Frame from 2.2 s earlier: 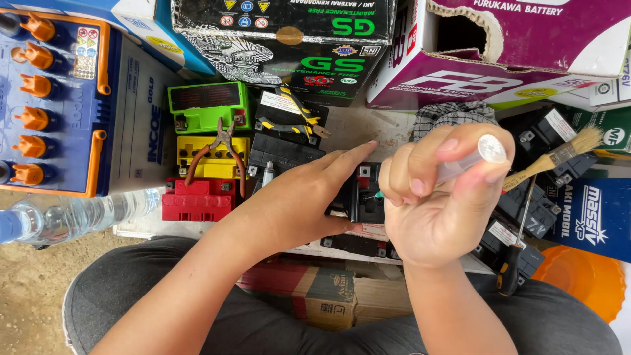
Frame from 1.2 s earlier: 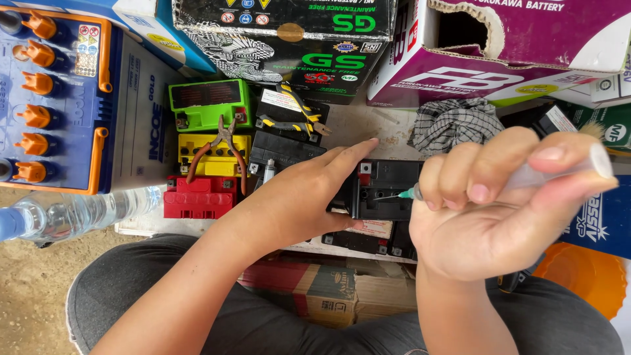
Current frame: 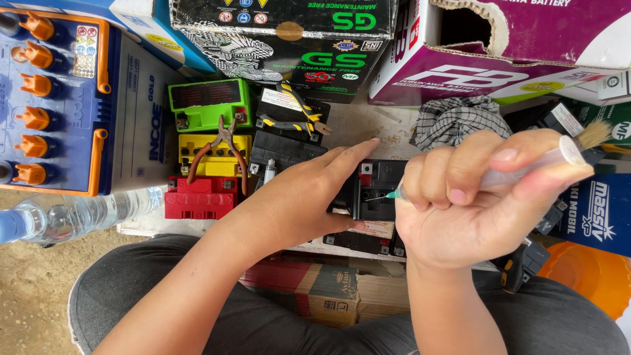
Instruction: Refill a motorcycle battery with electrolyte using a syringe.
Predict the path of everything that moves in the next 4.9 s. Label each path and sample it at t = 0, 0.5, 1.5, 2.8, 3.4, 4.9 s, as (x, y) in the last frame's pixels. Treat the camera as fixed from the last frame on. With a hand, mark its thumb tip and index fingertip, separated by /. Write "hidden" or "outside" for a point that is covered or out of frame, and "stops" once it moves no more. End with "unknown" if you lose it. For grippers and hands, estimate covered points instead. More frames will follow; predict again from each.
clear syringe with green needle hub: (483, 177) (482, 179) (504, 192) (516, 176) (521, 175) (563, 229)
black motorcycle battery with open filler holes: (383, 190) (379, 190) (390, 190) (384, 190) (384, 190) (401, 190)
right hand: (571, 180)/(495, 171) (579, 184)/(486, 175) (612, 202)/(510, 194) (602, 189)/(500, 184) (616, 189)/(506, 187) outside/(550, 242)

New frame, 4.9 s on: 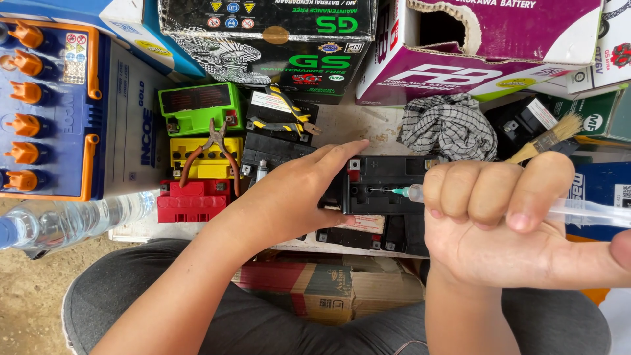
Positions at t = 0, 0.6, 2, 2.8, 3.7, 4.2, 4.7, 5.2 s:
clear syringe with green needle hub: (527, 205) (513, 208) (487, 212) (506, 247) outside (611, 310) (600, 290) (594, 281)
black motorcycle battery with open filler holes: (388, 184) (389, 185) (391, 183) (378, 171) stops
left hand: (348, 224)/(366, 143) (350, 225)/(365, 143) (348, 222)/(363, 142) (355, 240)/(352, 143) outside (587, 342)/(605, 322) (575, 318)/(589, 297) (563, 298)/(561, 285)
right hand: outside/(519, 220) (626, 228)/(515, 222) (561, 214)/(506, 224) (506, 253)/(545, 236) (608, 348)/outside (584, 311)/outside (561, 295)/(614, 289) (569, 293)/(606, 282)

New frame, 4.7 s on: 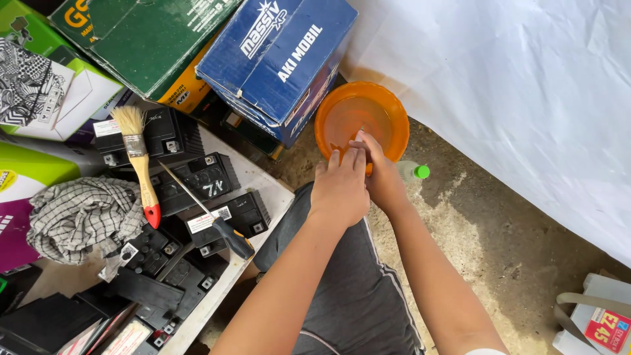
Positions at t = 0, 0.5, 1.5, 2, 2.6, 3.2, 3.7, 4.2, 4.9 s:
left hand: (363, 184)/(362, 152) (360, 167)/(358, 153) (350, 146)/(350, 130) (351, 149)/(352, 129) (349, 153)/(347, 132) (346, 159)/(343, 134) (352, 170)/(344, 142) (351, 172)/(345, 144) (348, 169)/(341, 148)
right hand: (353, 169)/(362, 130) (357, 161)/(354, 132) (351, 149)/(351, 140) (356, 152)/(355, 145) (359, 153)/(357, 141) stops

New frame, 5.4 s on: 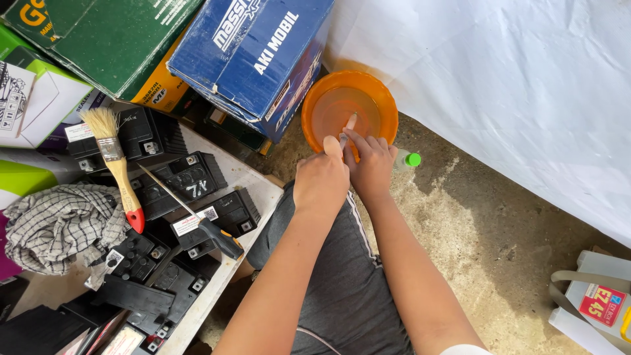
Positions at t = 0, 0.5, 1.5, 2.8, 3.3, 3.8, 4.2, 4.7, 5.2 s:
left hand: (335, 162)/(327, 142) (334, 162)/(328, 145) (335, 162)/(333, 154) (334, 160)/(334, 156) (334, 161)/(334, 156) (333, 162)/(334, 157) (335, 161)/(335, 157) (335, 161)/(334, 156) (330, 181)/(324, 157)

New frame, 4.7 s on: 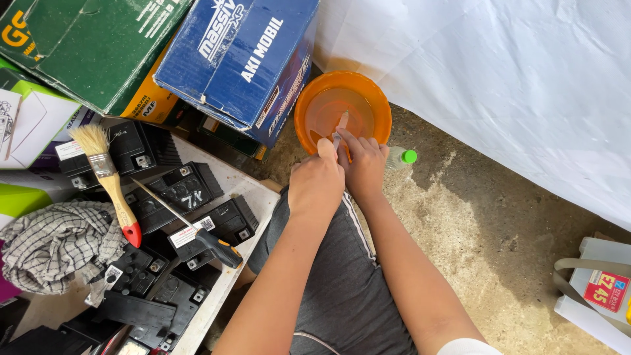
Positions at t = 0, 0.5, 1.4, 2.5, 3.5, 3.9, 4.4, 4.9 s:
clear syringe with green needle hub: (337, 136) (329, 140) (162, 307) outside outside outside outside outside
left hand: (329, 162)/(328, 158) (325, 183)/(317, 160) outside outside outside outside stops
right hand: (341, 146)/(338, 131) (335, 147)/(328, 129) (163, 309)/(151, 299) outside outside outside outside outside

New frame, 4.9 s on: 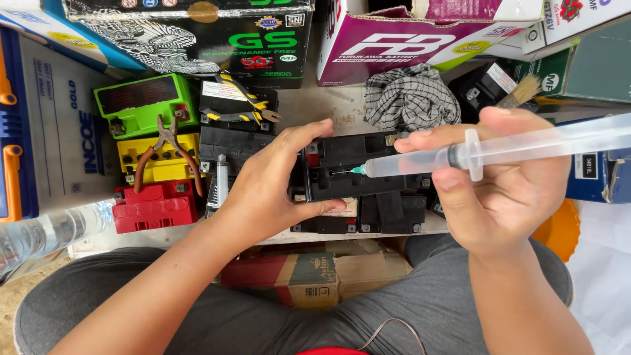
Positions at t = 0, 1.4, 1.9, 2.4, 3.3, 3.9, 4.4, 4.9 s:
clear syringe with green needle hub: (471, 155) (457, 149) (455, 157) (451, 162) (450, 173) (457, 167) (454, 167) (453, 173)
right hand: (446, 168)/(489, 121) (431, 157)/outside (434, 160)/outside (436, 161)/outside (433, 193)/(419, 170) (429, 164)/(498, 129) (426, 166)/(442, 157) (436, 178)/(431, 148)

